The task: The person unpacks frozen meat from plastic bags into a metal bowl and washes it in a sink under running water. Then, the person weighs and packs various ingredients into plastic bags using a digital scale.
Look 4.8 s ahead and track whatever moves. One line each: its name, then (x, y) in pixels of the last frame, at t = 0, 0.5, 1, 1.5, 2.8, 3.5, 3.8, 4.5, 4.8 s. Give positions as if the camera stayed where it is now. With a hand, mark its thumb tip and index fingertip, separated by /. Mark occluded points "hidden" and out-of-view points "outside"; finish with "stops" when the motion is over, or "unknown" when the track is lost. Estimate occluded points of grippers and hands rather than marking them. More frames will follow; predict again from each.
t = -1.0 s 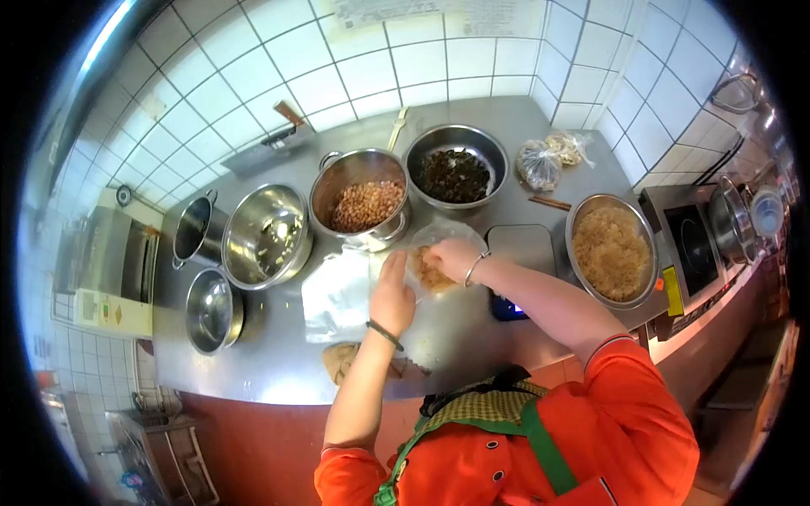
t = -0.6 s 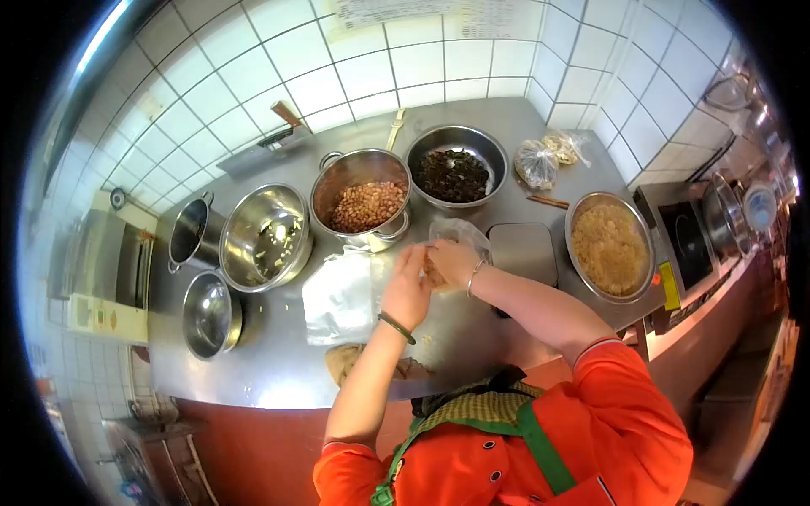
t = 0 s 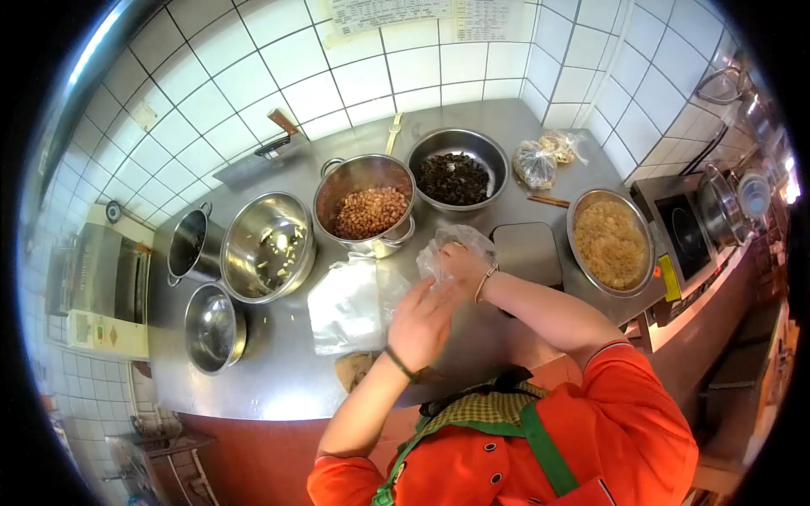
clear plastic bag of tan pieces: (453, 257) (447, 258) (448, 256) (449, 261) (449, 261) (449, 261) (435, 263) (447, 263) (449, 269)
left hand: (438, 311)/(450, 288) (421, 302)/(423, 296) (411, 304)/(418, 294) (417, 349)/(419, 333) (393, 343)/(388, 317) (401, 348)/(403, 326) (426, 307)/(419, 274) (334, 353)/(314, 338) (263, 304)/(262, 299)
right hand: (447, 274)/(442, 265) (448, 266)/(441, 262) (447, 266)/(442, 258) (444, 318)/(430, 313) (454, 351)/(452, 348) (465, 365)/(462, 362) (446, 267)/(443, 263) (446, 266)/(442, 265) (445, 263)/(438, 257)

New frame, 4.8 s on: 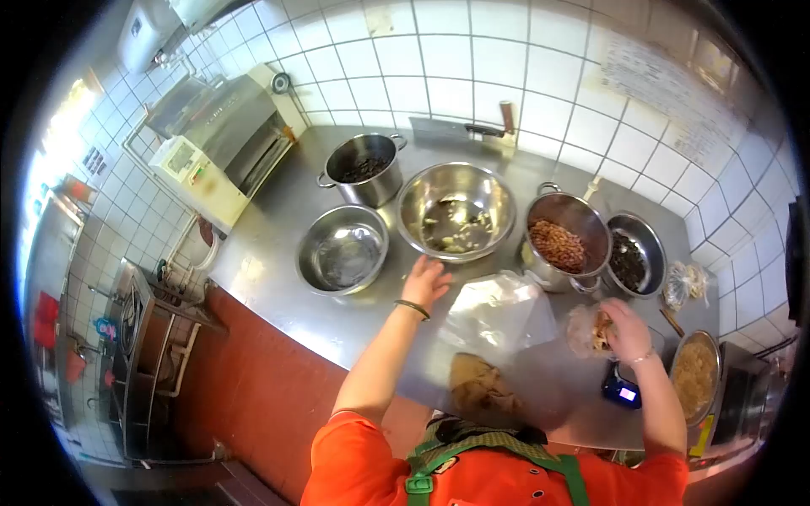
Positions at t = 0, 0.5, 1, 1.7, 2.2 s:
steel bowl of yellow shredded food: (695, 377) (695, 377) (695, 377) (696, 380) (716, 342)
left hand: (435, 265)/(425, 258) (335, 290)/(341, 288) (392, 285)/(409, 292) (638, 359)/(643, 358) (661, 366)/(656, 347)
right hand: (615, 328)/(614, 320) (559, 347)/(556, 328) (542, 357)/(542, 343) (682, 418)/(677, 419) (716, 400)/(712, 400)

